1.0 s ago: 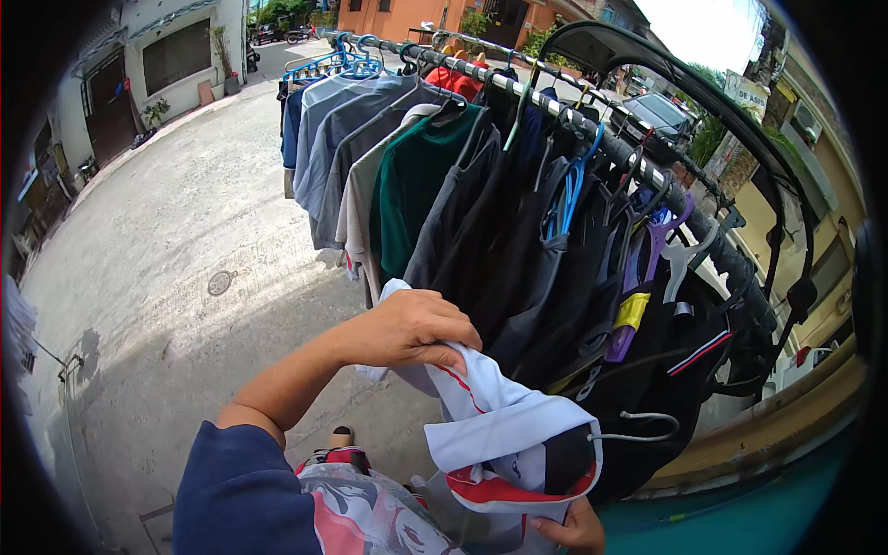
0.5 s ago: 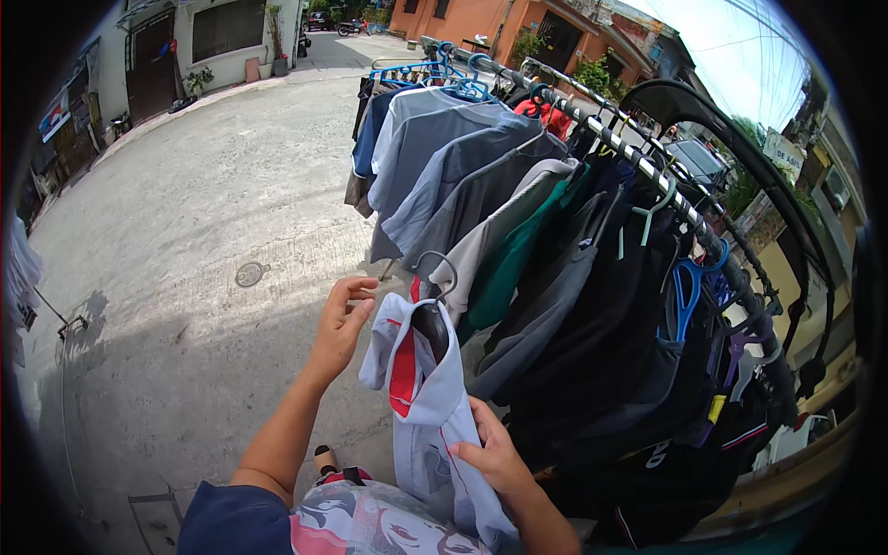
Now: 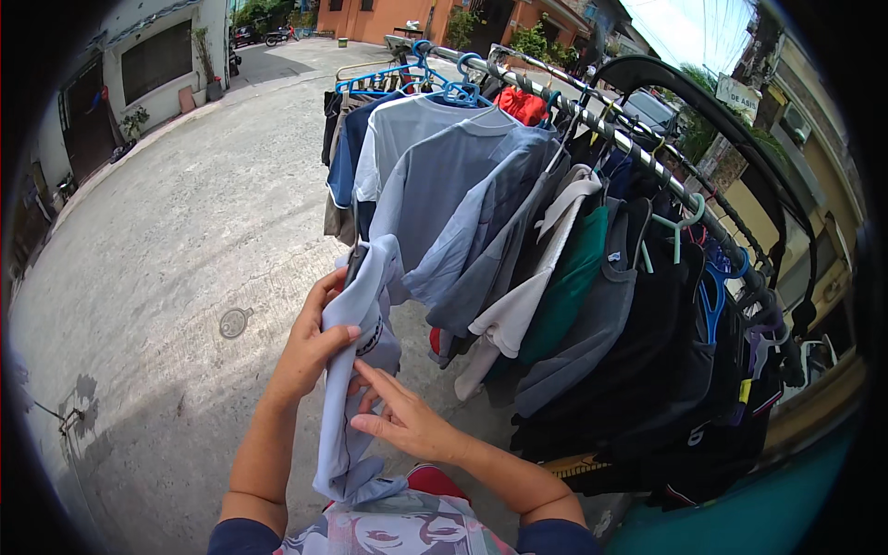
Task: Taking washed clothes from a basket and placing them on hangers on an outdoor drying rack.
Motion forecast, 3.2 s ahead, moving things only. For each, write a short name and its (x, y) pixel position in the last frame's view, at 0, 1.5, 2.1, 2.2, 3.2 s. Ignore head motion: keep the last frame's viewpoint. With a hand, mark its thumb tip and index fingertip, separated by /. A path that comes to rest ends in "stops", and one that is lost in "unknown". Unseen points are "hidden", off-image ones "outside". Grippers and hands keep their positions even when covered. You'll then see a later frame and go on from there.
white polo shirt with red trim on hanger: (354, 368) (347, 186) (425, 160) (443, 175) (439, 147)
light grey T-shirt on blue hanger: (427, 180) (432, 151) (421, 147) stops
light blue collared shirt on hanger: (472, 225) (472, 225) (486, 198) (486, 194) (468, 163)
left hand: (355, 329)/(346, 271) (358, 170)/(384, 166) (489, 94)/(506, 91) (510, 106)/(523, 103) (466, 289)/(497, 272)
right hand: (367, 414)/(364, 366) (468, 105)/(475, 105) (532, 171)/(540, 177) (527, 170)/(533, 175) unknown

